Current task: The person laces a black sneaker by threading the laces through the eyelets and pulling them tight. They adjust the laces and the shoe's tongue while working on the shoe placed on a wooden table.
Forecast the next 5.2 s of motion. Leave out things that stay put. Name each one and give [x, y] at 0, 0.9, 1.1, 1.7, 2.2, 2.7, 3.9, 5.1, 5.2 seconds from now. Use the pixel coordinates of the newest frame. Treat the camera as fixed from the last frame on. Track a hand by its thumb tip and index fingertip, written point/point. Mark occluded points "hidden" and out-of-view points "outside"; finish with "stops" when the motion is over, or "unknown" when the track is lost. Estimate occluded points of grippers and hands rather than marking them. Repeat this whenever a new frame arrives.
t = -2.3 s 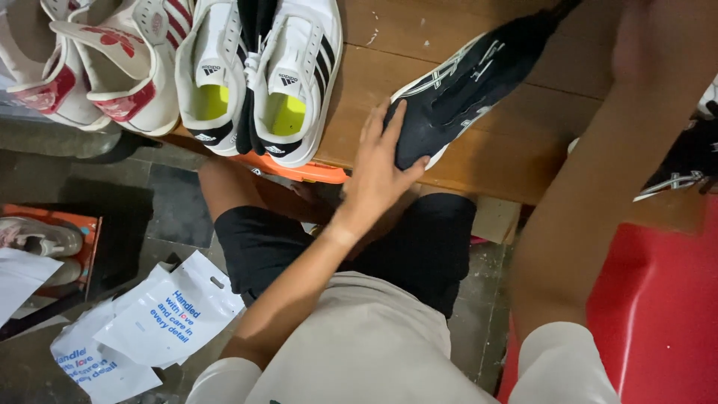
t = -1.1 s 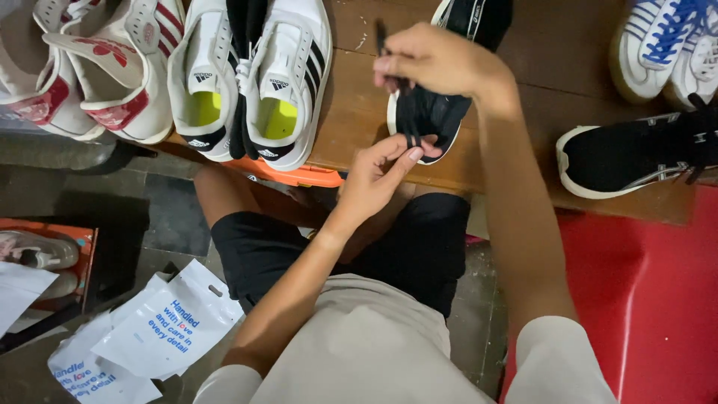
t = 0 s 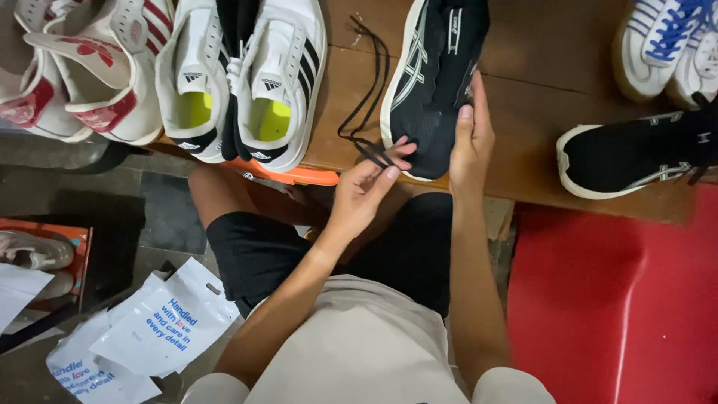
black flat shoelace: [361, 112] [378, 89] [371, 66] [376, 140] [379, 121] [405, 105] [449, 88] [432, 99] [433, 105]
left hand: [396, 167]/[409, 167] [419, 150]/[414, 142] [442, 115]/[435, 63] [425, 76]/[412, 71] [428, 59]/[403, 69] [451, 54]/[420, 71] [460, 71]/[440, 90] [329, 59]/[329, 60] [341, 78]/[341, 76]
right hand: [468, 106]/[478, 74] [452, 98]/[438, 101] [453, 101]/[441, 89] [483, 83]/[477, 68] [465, 89]/[467, 72] [485, 98]/[474, 113] [506, 103]/[494, 126] [602, 157]/[574, 168] [611, 158]/[585, 168]

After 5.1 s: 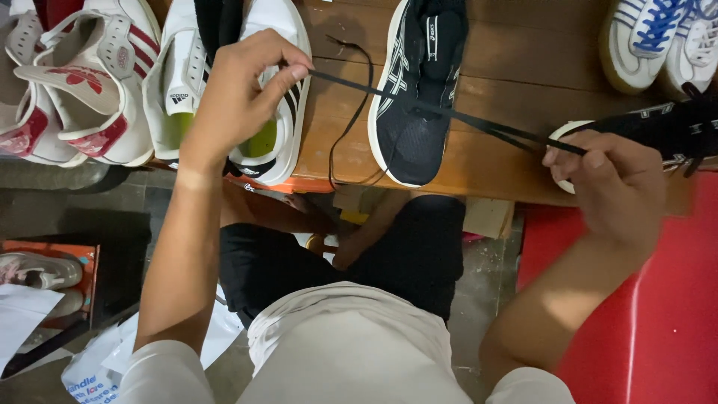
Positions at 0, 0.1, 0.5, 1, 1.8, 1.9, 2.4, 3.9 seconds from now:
black flat shoelace: [415, 105] [417, 110] [428, 137] [433, 99] [391, 103] [390, 103] [390, 101] [400, 106]
left hand: [310, 71]/[311, 72] [323, 89]/[324, 87] [311, 130]/[328, 134] [353, 65]/[360, 61] [393, 92]/[390, 88] [392, 91]/[389, 88] [394, 90]/[391, 88] [404, 98]/[408, 89]
right hand: [589, 155]/[564, 166] [599, 156]/[574, 166] [609, 161]/[587, 165] [586, 172]/[577, 163] [419, 96]/[422, 88] [418, 94]/[421, 86] [416, 93]/[411, 89] [420, 90]/[419, 88]

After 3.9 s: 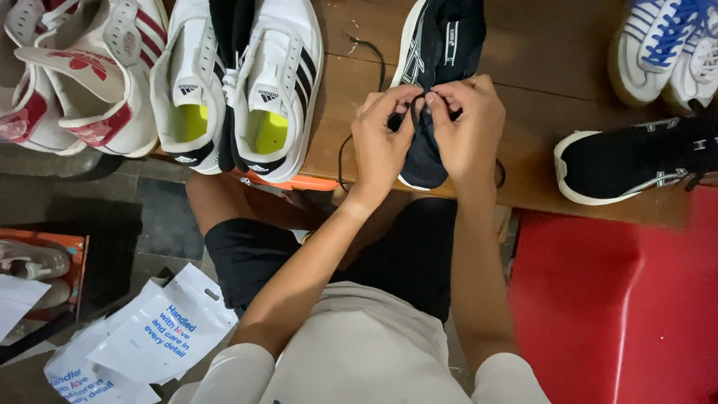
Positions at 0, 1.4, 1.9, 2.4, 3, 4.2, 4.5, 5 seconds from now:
black sneaker with white sole: [440, 85] [439, 95] [438, 96] [423, 101] stops
black flat shoelace: [413, 110] [468, 106] [474, 110] [447, 116] [446, 121] [458, 104] [458, 102] [464, 108]
left hand: [419, 102]/[423, 93] [414, 105]/[431, 96] [420, 108]/[435, 98] [404, 106]/[412, 111] [403, 101]/[424, 97] [408, 106]/[407, 103] [405, 103]/[408, 102] [401, 105]/[414, 77]

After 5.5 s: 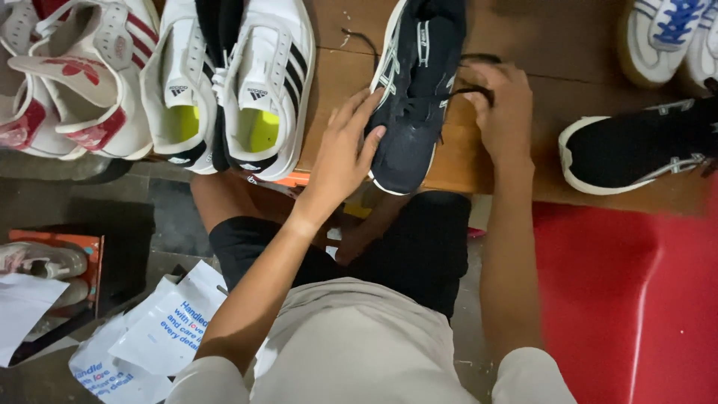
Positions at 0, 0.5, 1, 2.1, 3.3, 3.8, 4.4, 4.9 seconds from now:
black flat shoelace: [462, 90] [475, 87] [395, 92] [390, 109] [437, 137] [430, 127] [423, 126] [415, 112]
left hand: [381, 126]/[383, 90] [385, 125]/[388, 90] [397, 166]/[386, 153] [397, 123]/[408, 135] [370, 152]/[377, 143] [328, 146]/[340, 141] [316, 136]/[329, 132] [287, 113]/[310, 124]
right hand: [472, 95]/[471, 66] [558, 71]/[549, 63] outside [436, 123]/[422, 116] [659, 153]/[642, 153] [648, 131]/[644, 118] [644, 126]/[695, 120] [546, 117]/[558, 100]

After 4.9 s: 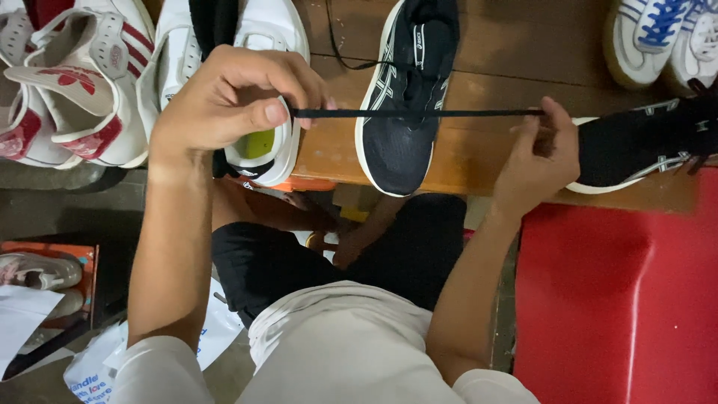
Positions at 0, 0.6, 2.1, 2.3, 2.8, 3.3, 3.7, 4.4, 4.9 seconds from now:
black flat shoelace: [409, 112] [380, 120] [395, 135] [396, 135] [398, 135] [398, 136] [399, 136] [419, 137] [422, 108]
left hand: [286, 115]/[308, 126] [300, 121]/[289, 122] [418, 104]/[422, 99] [422, 104]/[420, 101] [430, 105]/[422, 99] [431, 104]/[423, 100] [431, 103]/[424, 100] [408, 97]/[404, 98] [332, 81]/[330, 84]
right hand: [537, 116]/[548, 99] [514, 111]/[516, 95] [450, 108]/[451, 105] [449, 109]/[451, 105] [451, 109]/[454, 107] [448, 114]/[450, 102] [445, 114]/[443, 105] [449, 114]/[453, 108] [527, 121]/[531, 115]

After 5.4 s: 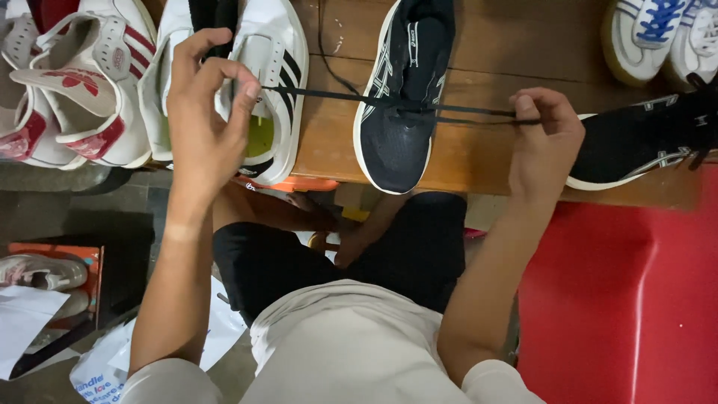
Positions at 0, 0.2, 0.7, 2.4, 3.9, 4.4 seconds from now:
black flat shoelace: [393, 103] [382, 104] [373, 101] [316, 93] hidden hidden
left hand: [253, 79]/[252, 83] [234, 88]/[236, 91] [201, 79]/[202, 89] [48, 63]/[56, 57] unknown
right hand: [519, 97]/[519, 94] [514, 89]/[517, 77] [504, 89]/[506, 72] [465, 102]/[466, 96] [346, 188]/[416, 108] [374, 173]/[429, 96]

